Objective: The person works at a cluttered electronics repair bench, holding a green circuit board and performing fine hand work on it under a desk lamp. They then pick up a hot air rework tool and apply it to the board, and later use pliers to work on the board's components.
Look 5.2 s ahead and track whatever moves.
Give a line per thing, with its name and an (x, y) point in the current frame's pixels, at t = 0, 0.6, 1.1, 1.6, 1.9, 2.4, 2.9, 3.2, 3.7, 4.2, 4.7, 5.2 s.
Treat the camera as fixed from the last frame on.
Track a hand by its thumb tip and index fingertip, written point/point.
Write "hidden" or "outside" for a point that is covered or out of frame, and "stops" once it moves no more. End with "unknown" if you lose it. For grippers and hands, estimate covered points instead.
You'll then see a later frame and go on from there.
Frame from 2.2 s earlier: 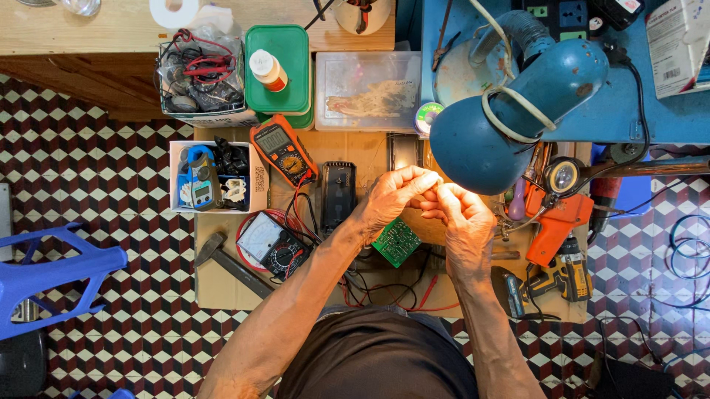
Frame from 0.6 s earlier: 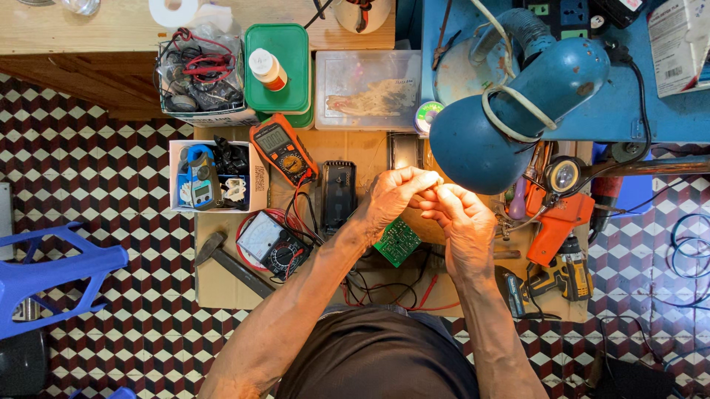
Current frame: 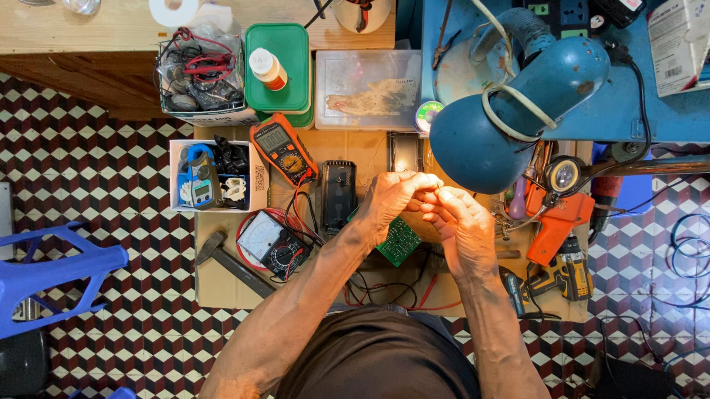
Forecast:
tiny electronic component with wire leads: (437, 188) (436, 189) (440, 194) (427, 188) (432, 188) (428, 190) (421, 196) (422, 204) (432, 213) (444, 224) (438, 248) (436, 243)
left hand: (430, 178)/(437, 187) (431, 178)/(436, 186) (434, 185)/(438, 192) (416, 196)/(417, 192) (414, 196)/(423, 191) (413, 204)/(416, 198) (414, 203)/(418, 195) (413, 201)/(412, 197) (410, 175)/(413, 169) (443, 230)/(443, 214) (434, 233)/(440, 228) (424, 247)/(431, 238)
right hand: (447, 194)/(437, 191) (448, 195)/(438, 192) (449, 199)/(439, 196) (450, 209)/(453, 204) (446, 208)/(449, 201) (451, 218)/(453, 211) (422, 212)/(428, 203) (425, 216)/(434, 217) (445, 211)/(450, 206) (455, 226)/(444, 226) (465, 256)/(449, 252) (530, 340)/(519, 332)

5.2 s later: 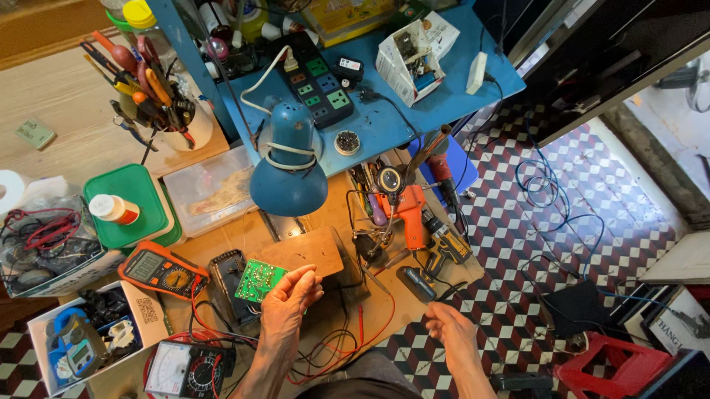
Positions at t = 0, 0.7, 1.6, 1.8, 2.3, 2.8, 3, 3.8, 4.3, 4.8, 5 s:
orange soldering gun: (410, 211) (399, 198) (474, 226) (421, 261) (383, 260) (378, 252) (376, 257) (365, 290) (366, 291) (376, 310) (384, 314)
tiny electronic component with wire leads: (316, 269) (300, 266) (296, 251) (291, 257) (299, 242) (295, 241) (296, 242) (306, 259) (302, 269) (299, 281) (304, 287)
left hand: (307, 277)/(313, 268) (298, 281)/(296, 269) (292, 260)/(293, 253) (287, 265)/(289, 259) (295, 249)/(293, 249) (292, 246)/(291, 246) (293, 246)/(291, 247) (303, 263)/(298, 260) (298, 273)/(294, 271) (292, 285)/(295, 286) (297, 290)/(301, 289)
right hand: (438, 307)/(431, 307) (387, 212)/(414, 186) (436, 242)/(431, 229) (392, 280)/(394, 255) (357, 283)/(362, 272) (351, 277)/(350, 252) (354, 278)/(350, 254) (357, 301)/(345, 286) (352, 299)/(343, 282) (366, 315)/(366, 300) (376, 312)/(374, 299)

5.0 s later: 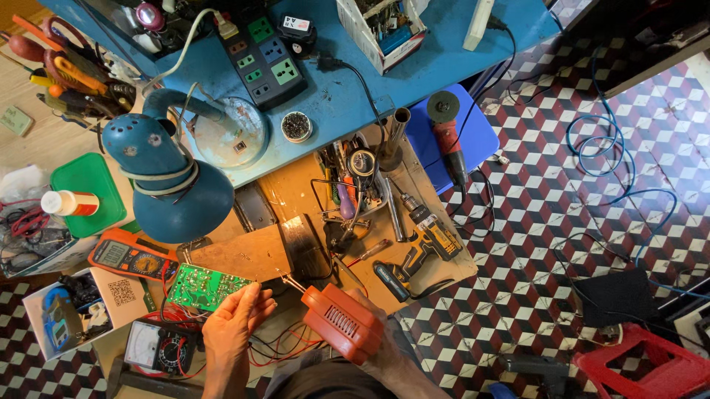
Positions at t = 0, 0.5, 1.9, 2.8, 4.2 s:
orange soldering gun: (342, 321) (375, 263) (342, 259) (340, 259) (351, 131)
tiny electronic component with wire leads: (261, 284) (244, 271) (254, 236) (252, 240) (282, 229)
left hand: (250, 289)/(259, 285) (236, 275)/(244, 273) (246, 243)/(254, 243) (245, 247)/(250, 246) (272, 238)/(280, 240)
right hand: (327, 323)/(327, 308) (346, 281)/(348, 267) (312, 279)/(316, 256) (312, 277)/(315, 255) (322, 148)/(335, 134)

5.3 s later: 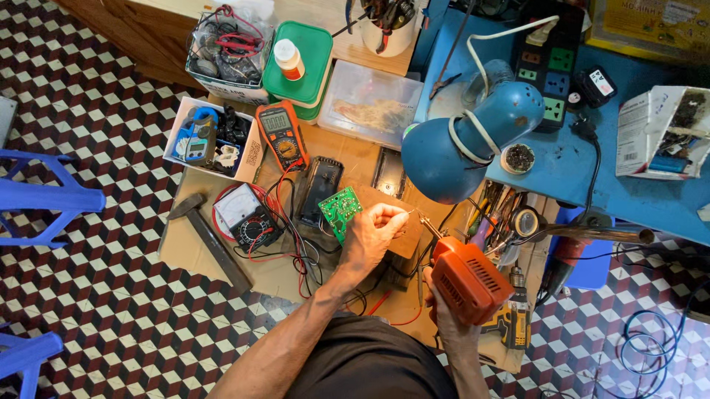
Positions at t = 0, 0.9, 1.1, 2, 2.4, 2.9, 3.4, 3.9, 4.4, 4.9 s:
orange soldering gun: (469, 278) (464, 283) (465, 283) (465, 285) (469, 285) (481, 304) stops
right hand: (428, 278)/(440, 267) (423, 282)/(436, 267) (422, 282)/(436, 268) (423, 281)/(438, 265) (427, 283)/(444, 268) (436, 300)/(439, 291) (437, 298)/(435, 304) (436, 300)/(440, 292) (432, 303)/(444, 284) (441, 312)/(450, 296)

